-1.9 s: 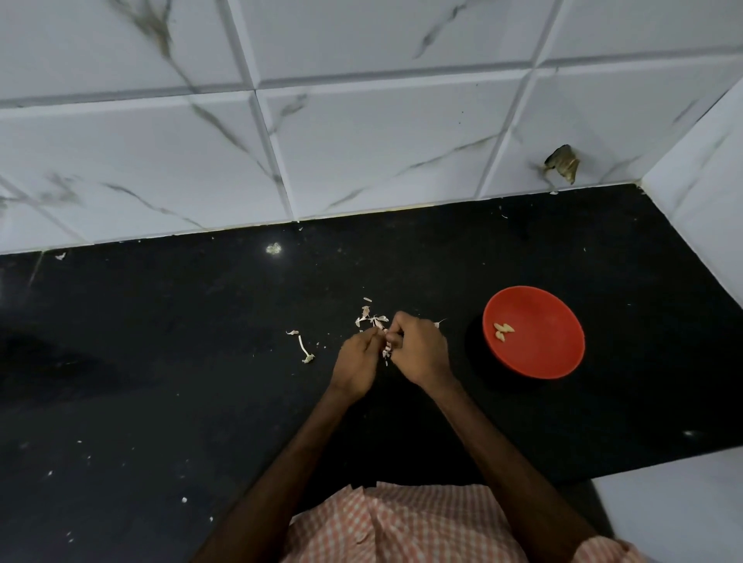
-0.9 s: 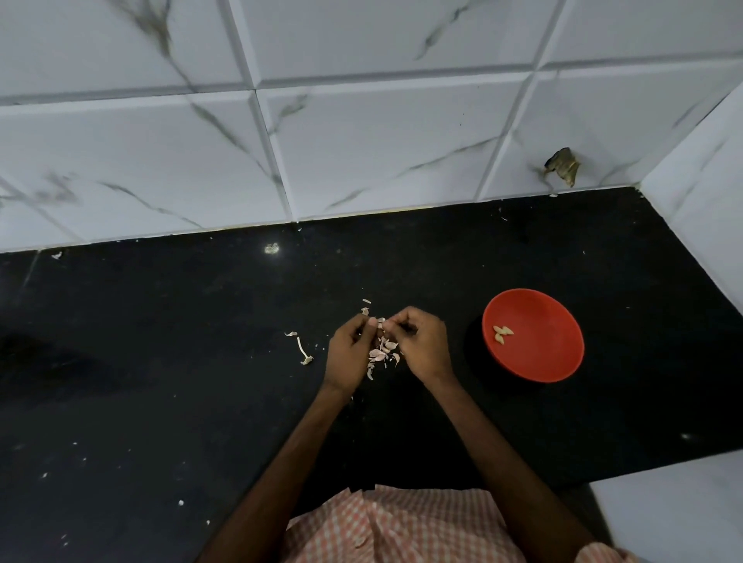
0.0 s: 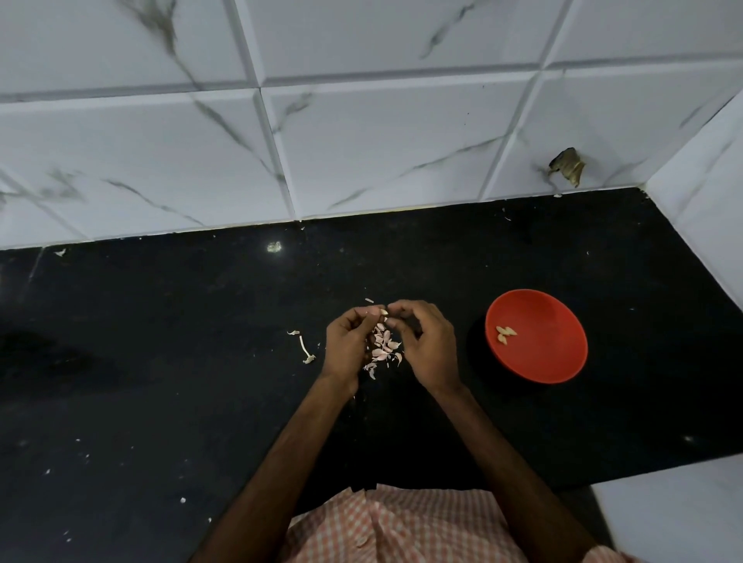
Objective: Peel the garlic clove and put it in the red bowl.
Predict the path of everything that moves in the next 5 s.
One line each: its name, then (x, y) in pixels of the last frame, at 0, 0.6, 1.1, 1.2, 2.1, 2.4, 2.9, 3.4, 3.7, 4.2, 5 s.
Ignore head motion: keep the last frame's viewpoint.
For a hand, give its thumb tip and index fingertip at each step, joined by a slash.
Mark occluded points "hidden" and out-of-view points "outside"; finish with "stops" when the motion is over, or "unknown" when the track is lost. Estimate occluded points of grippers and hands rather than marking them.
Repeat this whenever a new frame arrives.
left hand: (377, 316)/(385, 318) (373, 304)/(379, 326) (381, 304)/(387, 326) (385, 308)/(385, 325) (382, 319)/(385, 316) (380, 312)/(375, 331) (375, 307)/(376, 338) (379, 319)/(375, 328) (381, 319)/(380, 332) (378, 317)/(382, 329) (367, 312)/(372, 328)
right hand: (392, 320)/(392, 308) (386, 316)/(388, 315) (387, 314)/(388, 315) (389, 315)/(392, 315) (389, 323)/(385, 338) (389, 322)/(389, 330) (380, 318)/(385, 319) (388, 314)/(383, 330) (389, 318)/(380, 312) (387, 321)/(376, 308) (386, 324)/(384, 315)

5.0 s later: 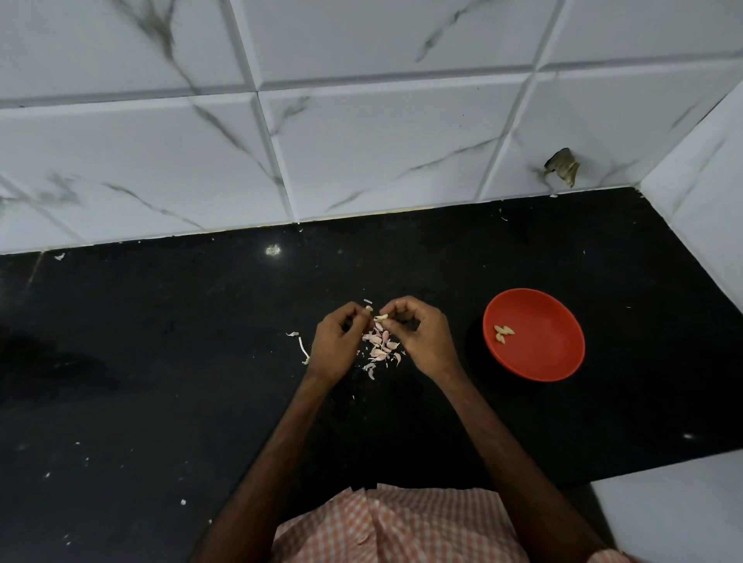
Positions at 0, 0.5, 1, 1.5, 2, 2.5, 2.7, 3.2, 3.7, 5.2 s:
small garlic clove: (382, 317) (418, 319) (507, 331) stops
plump garlic clove: hidden hidden hidden hidden hidden (382, 352) (383, 345) (385, 337) (383, 336) (387, 330)
left hand: (366, 312)/(370, 328) (381, 325)/(384, 324) (387, 367)/(376, 349) (374, 360)/(375, 360) (386, 360)/(379, 354) (378, 350)/(375, 355) (376, 345)/(376, 352) (383, 341)/(387, 346) (381, 342)/(387, 344) (382, 328)/(384, 331)
right hand: (384, 324)/(383, 315) (418, 325)/(417, 316) (509, 335)/(511, 319) (394, 355)/(395, 338) (396, 362)/(392, 347) (387, 351)/(388, 350) (387, 345)/(386, 346) (389, 339)/(391, 338) (386, 336)/(390, 339) (392, 334)/(399, 319)

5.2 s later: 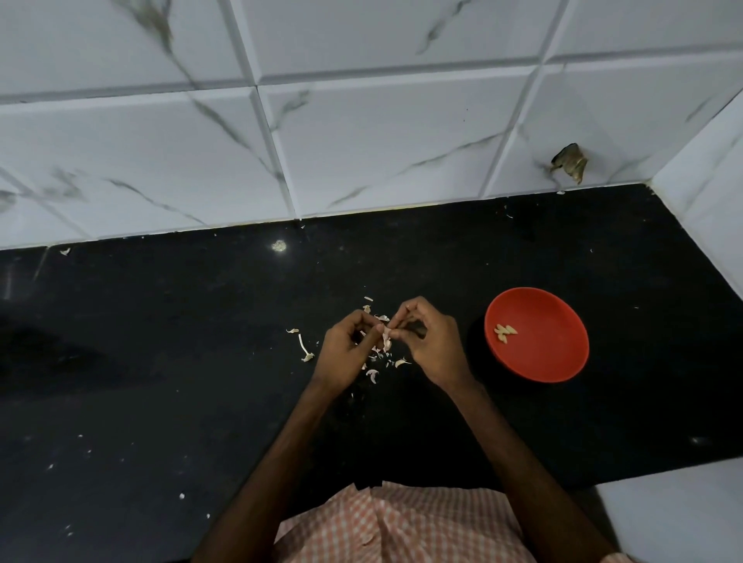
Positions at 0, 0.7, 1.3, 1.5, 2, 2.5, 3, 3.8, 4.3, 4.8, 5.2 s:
plump garlic clove: (385, 329) (382, 322) (386, 328) (385, 328) (395, 331) (392, 324) (374, 311) (388, 321) stops
left hand: (380, 326)/(383, 330) (383, 324)/(380, 324) (390, 332)/(397, 332) (388, 334)/(395, 334) (397, 334)/(407, 332) (392, 326)/(400, 328) (371, 311)/(380, 318) (388, 325)/(386, 341) (391, 328)/(387, 334) (379, 323)/(369, 337) (384, 322)/(390, 345)
right hand: (390, 332)/(398, 317) (383, 323)/(385, 317) (399, 317)/(393, 322) (389, 322)/(390, 325) (397, 324)/(401, 319) (397, 324)/(398, 329) (402, 330)/(399, 324) (396, 318)/(398, 327) (389, 314)/(386, 342) (387, 316)/(390, 328) (387, 307)/(393, 321)

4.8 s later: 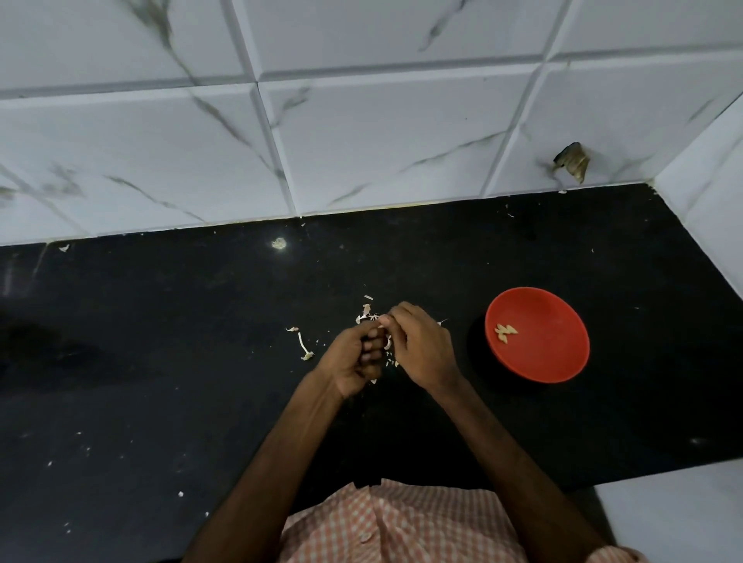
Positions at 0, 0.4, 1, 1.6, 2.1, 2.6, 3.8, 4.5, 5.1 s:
left hand: (379, 322)/(369, 336) (384, 322)/(391, 344) (380, 326)/(384, 342) (387, 335)/(393, 351) (380, 329)/(380, 344) (384, 324)/(385, 343) (383, 321)/(390, 318) (387, 323)/(389, 318) (378, 320)/(379, 317)

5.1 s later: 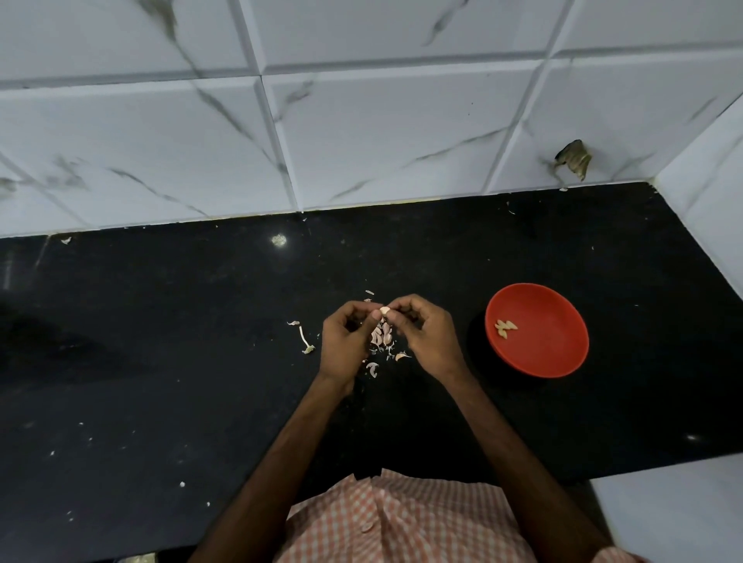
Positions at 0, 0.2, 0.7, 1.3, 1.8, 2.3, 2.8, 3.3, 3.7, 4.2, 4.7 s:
plump garlic clove: (384, 310) (384, 310) (384, 310) (371, 304) (416, 309) (467, 311) (514, 313) stops
left hand: (379, 313)/(381, 311) (377, 311)/(377, 309) (375, 308)/(380, 308) (364, 304)/(373, 321) (413, 313)/(415, 307) (393, 314)/(400, 305) (373, 353)/(381, 345) (395, 344)/(390, 345) (386, 347)/(388, 359) (387, 347)/(393, 363) (387, 333)/(391, 350)
right hand: (389, 313)/(388, 310) (388, 315)/(387, 309) (387, 318)/(387, 311) (393, 319)/(391, 312) (420, 317)/(417, 311) (512, 321)/(507, 309) (408, 358)/(400, 352) (398, 349)/(393, 342) (396, 338)/(395, 338) (386, 346)/(390, 347) (390, 329)/(390, 335)

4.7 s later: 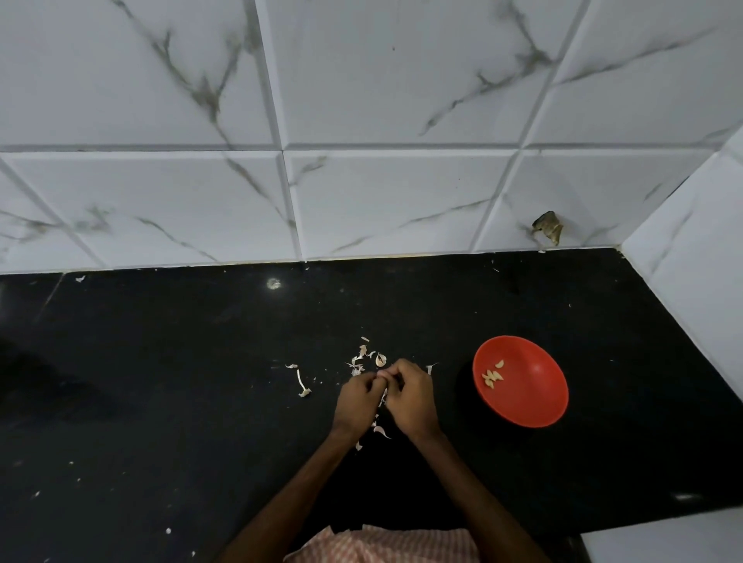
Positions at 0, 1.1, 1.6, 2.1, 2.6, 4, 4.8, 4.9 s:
slender garlic clove: (382, 374) (380, 377) (384, 372) (380, 373) (379, 373) (378, 378) (412, 366) (451, 356)
left hand: (382, 378)/(385, 395) (374, 379)/(371, 397) (385, 373)/(383, 375) (375, 371)/(378, 372) (375, 372)/(379, 368) (366, 385)/(369, 375) (392, 375)/(396, 372) (393, 384)/(399, 381)
right hand: (384, 374)/(384, 381) (381, 368)/(377, 377) (386, 367)/(381, 379) (381, 367)/(375, 374) (382, 367)/(373, 372) (383, 372)/(380, 371) (415, 368)/(415, 363) (451, 363)/(451, 355)

